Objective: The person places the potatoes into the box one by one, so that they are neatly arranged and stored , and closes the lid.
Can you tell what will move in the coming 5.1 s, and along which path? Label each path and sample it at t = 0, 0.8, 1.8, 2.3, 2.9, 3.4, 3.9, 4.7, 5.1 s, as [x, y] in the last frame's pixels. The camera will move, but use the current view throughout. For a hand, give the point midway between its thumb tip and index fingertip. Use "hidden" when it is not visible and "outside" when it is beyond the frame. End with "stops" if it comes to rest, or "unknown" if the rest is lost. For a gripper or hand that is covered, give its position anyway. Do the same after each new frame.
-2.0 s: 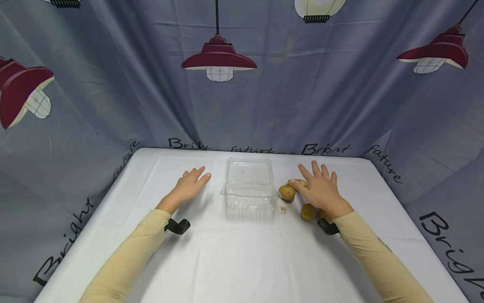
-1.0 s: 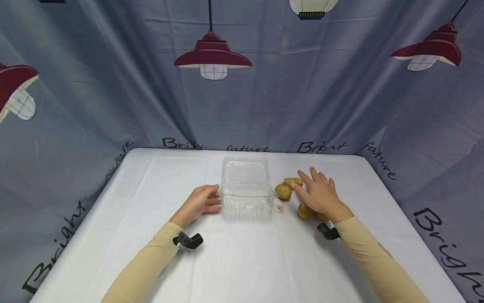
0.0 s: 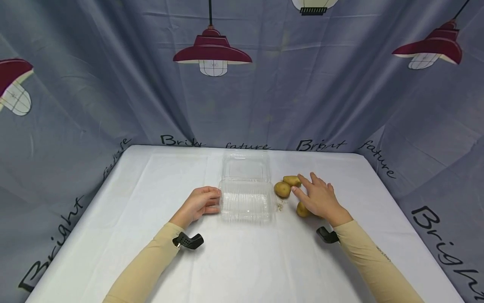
right hand: [301, 182] [305, 182] [309, 182] [319, 181] [326, 176] [322, 183] stops

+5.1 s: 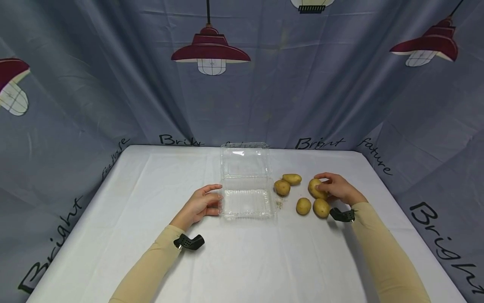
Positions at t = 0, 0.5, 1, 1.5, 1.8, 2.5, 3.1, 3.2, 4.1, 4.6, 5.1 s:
large oblong potato: [318, 189] [318, 186] [311, 179] [292, 178] [279, 181] [246, 191] [239, 196] [238, 197] [235, 201] stops
right hand: [320, 183] [321, 179] [314, 172] [294, 171] [280, 173] [245, 185] [238, 191] [237, 191] [234, 196] [233, 197] [237, 195]

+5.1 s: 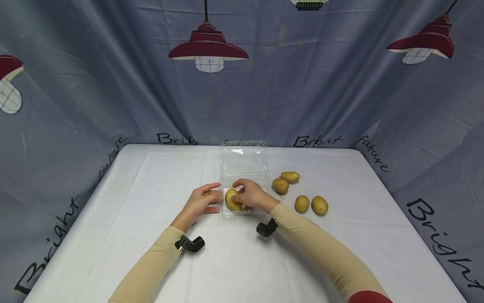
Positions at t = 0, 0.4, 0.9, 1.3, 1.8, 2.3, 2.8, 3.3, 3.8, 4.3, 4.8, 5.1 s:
right hand: [236, 194] [240, 190] [249, 184] [267, 175] [289, 170] [321, 171] [337, 179] [335, 187] [330, 194] [325, 198] stops

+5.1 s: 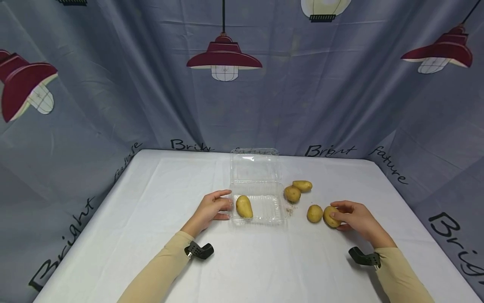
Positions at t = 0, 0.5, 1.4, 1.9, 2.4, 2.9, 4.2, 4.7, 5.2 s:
oval yellow potato: [332, 216] [335, 214] [309, 196] [278, 192] [263, 196] [258, 200] stops
right hand: [336, 211] [338, 209] [312, 190] [280, 188] [264, 192] [259, 196] [257, 200] [258, 198] [266, 187]

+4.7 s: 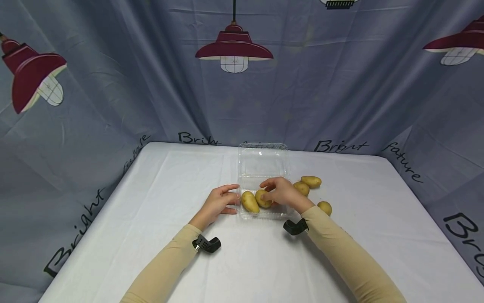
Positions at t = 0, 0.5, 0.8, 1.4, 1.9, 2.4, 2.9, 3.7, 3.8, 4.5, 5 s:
right hand: [266, 194] [275, 184] [285, 178] [314, 177] [331, 184] [335, 195] [332, 199] [327, 203] stops

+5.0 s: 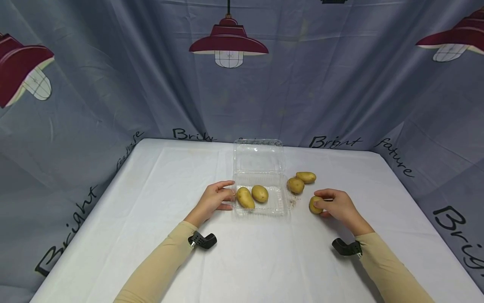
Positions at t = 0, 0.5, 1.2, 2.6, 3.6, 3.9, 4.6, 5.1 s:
small round potato: [316, 205] [316, 204] [314, 202] [294, 187] [273, 187] [272, 190] [270, 196] [267, 199]
right hand: [319, 200] [317, 200] [317, 197] [297, 182] [274, 184] [273, 186] [272, 193] [269, 198]

